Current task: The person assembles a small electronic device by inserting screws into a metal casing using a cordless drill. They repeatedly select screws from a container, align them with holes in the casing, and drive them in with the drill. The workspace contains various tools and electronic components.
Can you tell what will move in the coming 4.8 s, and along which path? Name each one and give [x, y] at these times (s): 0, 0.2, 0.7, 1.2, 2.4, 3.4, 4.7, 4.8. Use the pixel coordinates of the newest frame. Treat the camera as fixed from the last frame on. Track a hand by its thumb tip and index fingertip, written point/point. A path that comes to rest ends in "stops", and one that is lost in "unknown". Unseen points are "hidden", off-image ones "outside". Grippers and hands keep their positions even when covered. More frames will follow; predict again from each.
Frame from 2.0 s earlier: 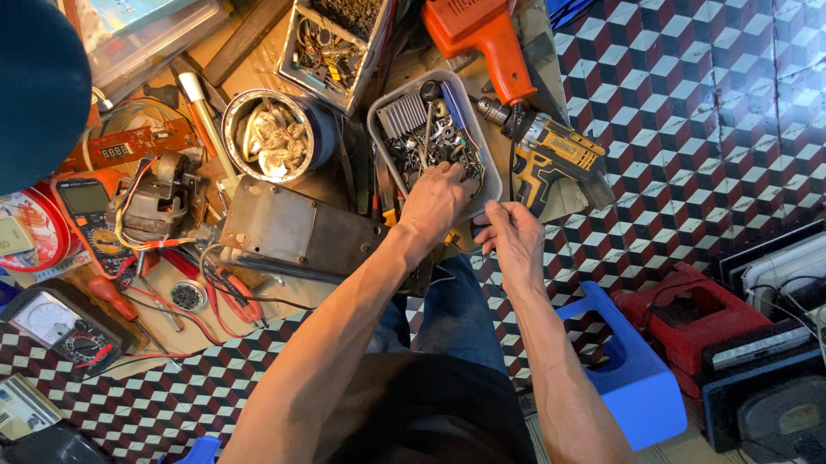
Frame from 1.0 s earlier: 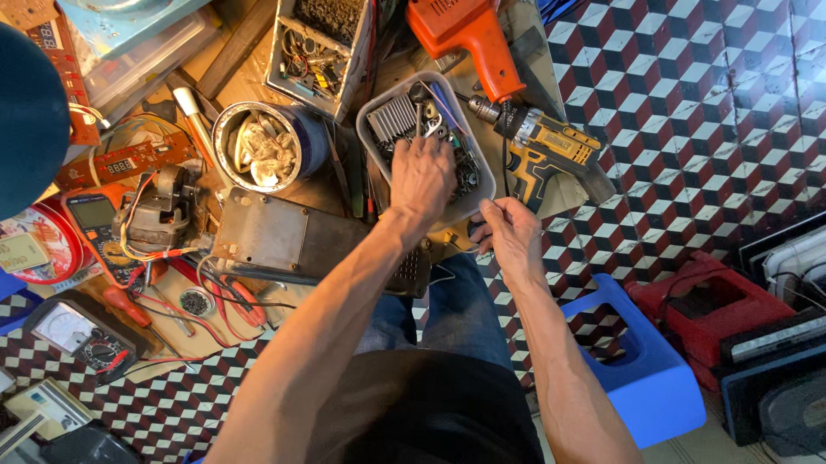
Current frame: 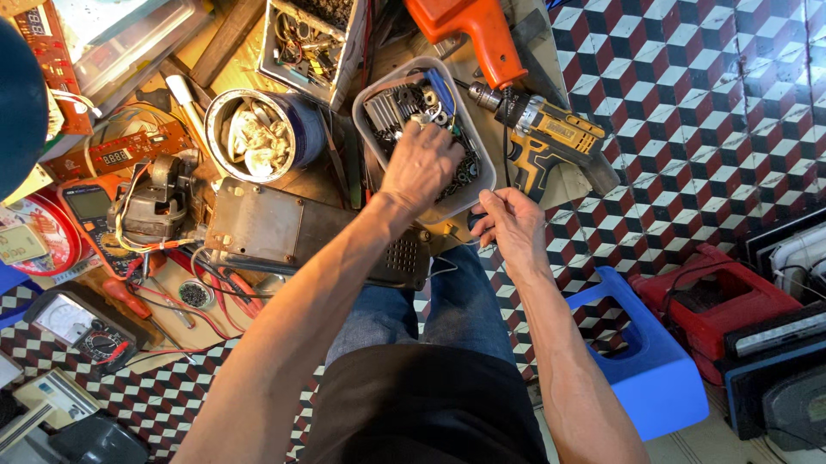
yellow and black cordless drill: [549, 130] [549, 130] [549, 130] [549, 130] [549, 130] [549, 130] [623, 143] [643, 144]
small metal screw: hidden hidden hidden hidden [468, 161] [471, 148] [377, 158] [368, 156]
left hand: [451, 158]/[453, 154] [434, 125]/[444, 117] [450, 172]/[448, 172] [446, 184]/[443, 186] [463, 175]/[455, 165] [456, 162]/[463, 147] [360, 170]/[375, 159] [359, 173]/[368, 154]
right hand: [485, 191]/[480, 201] [485, 190]/[480, 200] [485, 190]/[482, 202] [485, 190]/[481, 201] [476, 171]/[472, 161] [484, 147]/[477, 149] [582, 183]/[591, 172] [602, 184]/[613, 172]

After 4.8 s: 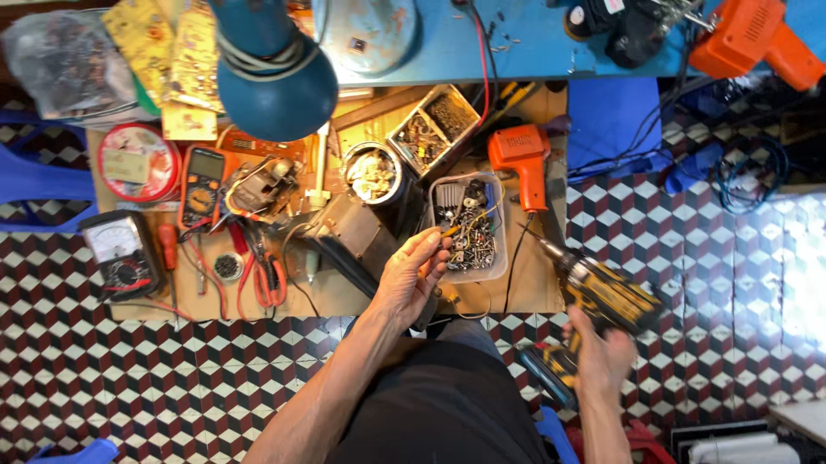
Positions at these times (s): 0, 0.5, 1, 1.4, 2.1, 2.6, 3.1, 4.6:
yellow and black cordless drill: [604, 296] [611, 263] [550, 242] [545, 244] [512, 242] [500, 226] [498, 217] [479, 182]
small metal screw: [440, 231] [408, 215] [367, 223] [360, 228] [351, 220] [347, 218] [347, 218] [319, 221]
left hand: [432, 238]/[438, 230] [400, 228]/[406, 212] [353, 233]/[359, 224] [348, 234]/[353, 225] [342, 229]/[353, 222] [340, 228]/[351, 219] [340, 228]/[351, 220] [347, 229]/[303, 230]
right hand: [574, 310]/[582, 306] [577, 292]/[576, 270] [521, 285]/[522, 269] [512, 288]/[513, 271] [489, 284]/[490, 262] [476, 268]/[478, 249] [474, 263]/[476, 246] [452, 236]/[453, 223]

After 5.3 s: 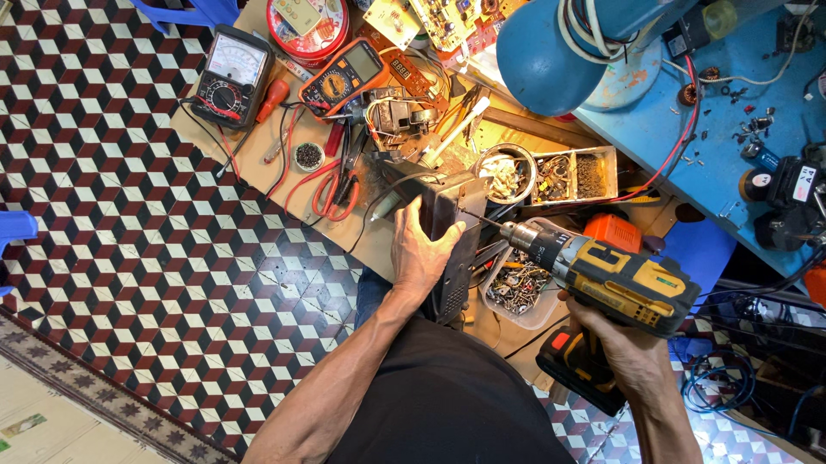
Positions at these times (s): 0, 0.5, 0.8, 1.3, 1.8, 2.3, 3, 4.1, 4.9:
yellow and black cordless drill: [617, 280] [601, 295] [599, 295] [601, 295] [607, 289] [606, 293] stops
right hand: [571, 305]/[576, 286] [570, 318]/[572, 295] [570, 318]/[573, 292] [580, 323]/[579, 297] [558, 311]/[557, 295] [556, 310]/[560, 305] [555, 319]/[553, 301] [559, 311]/[558, 299] [556, 316]/[563, 321]

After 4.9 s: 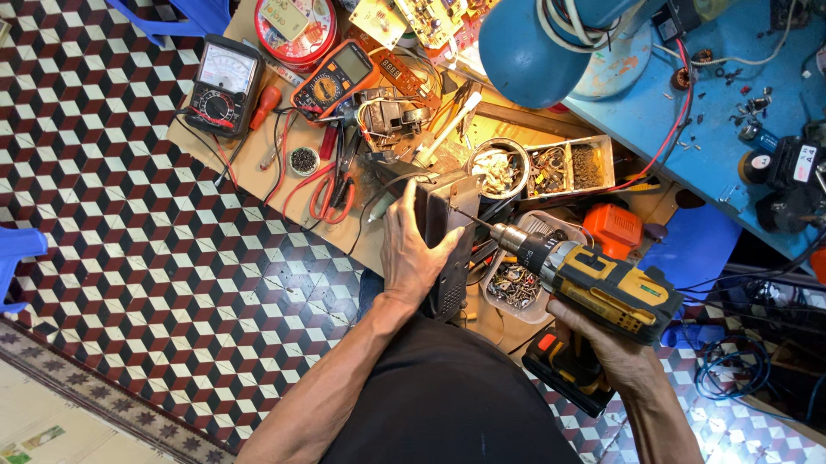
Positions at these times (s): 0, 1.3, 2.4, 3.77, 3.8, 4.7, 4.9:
yellow and black cordless drill: [601, 289] [577, 333] outside [564, 447] [564, 446] [535, 461] [539, 459]
left hand: [458, 233]/[409, 185] [463, 225]/[453, 214] [508, 318]/[515, 306] [505, 308]/[511, 303] [507, 307]/[509, 304] stops
right hand: [554, 309]/[562, 314] [543, 358]/[550, 341] [566, 450]/[568, 435] [528, 426]/[539, 415] [527, 424]/[539, 414] [506, 441]/[515, 430] [509, 437]/[519, 426]

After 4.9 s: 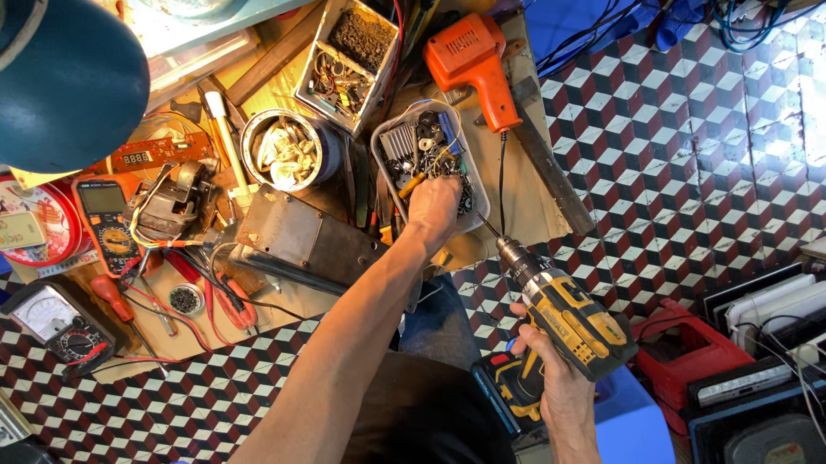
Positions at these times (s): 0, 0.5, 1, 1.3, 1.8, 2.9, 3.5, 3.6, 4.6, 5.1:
yellow and black cordless drill: [569, 322] [575, 311] [576, 310] [571, 315] [561, 315] [563, 323] [568, 320] [568, 321] [567, 282] [553, 264]
small metal screw: hidden hidden hidden hidden hidden hidden hidden hidden [417, 181] [389, 170]
left hand: [445, 195]/[452, 192] [447, 199]/[451, 207] [434, 203]/[443, 206] [437, 204]/[446, 206] [443, 206]/[443, 211] [465, 199]/[461, 200] [463, 203]/[461, 198] [463, 202]/[459, 202] [406, 183]/[424, 184] [372, 173]/[398, 167]
right hand: [526, 331]/[529, 310] [531, 320]/[536, 297] [532, 318]/[533, 296] [528, 324]/[533, 298] [517, 321]/[519, 303] [523, 330]/[522, 314] [525, 325]/[528, 307] [524, 327]/[528, 308] [518, 297]/[521, 272] [502, 283]/[504, 257]

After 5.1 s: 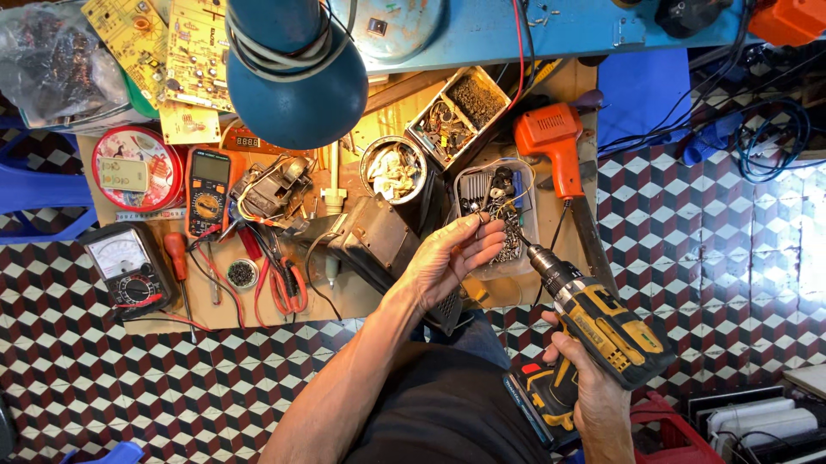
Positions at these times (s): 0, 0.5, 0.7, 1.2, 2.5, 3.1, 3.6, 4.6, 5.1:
yellow and black cordless drill: [607, 330] [615, 333] [621, 336] [620, 349] [624, 351] [566, 233] [556, 224] [571, 233] [567, 242]
small metal screw: [481, 219] [494, 221] [508, 230] [504, 263] [496, 208] [364, 160] [359, 160] [371, 176] [367, 184]
left hand: [469, 218]/[487, 219] [482, 220]/[497, 223] [498, 228]/[510, 235] [514, 274]/[511, 279] [492, 218]/[487, 205] [362, 178]/[358, 165] [358, 175]/[354, 159] [357, 188]/[367, 172] [348, 187]/[370, 188]
right hand: [558, 335]/[564, 314] [567, 338]/[571, 316] [572, 340]/[576, 319] [573, 351]/[580, 329] [577, 354]/[581, 332] [515, 269]/[508, 231] [505, 260]/[500, 226] [536, 267]/[517, 233] [529, 277]/[512, 245]

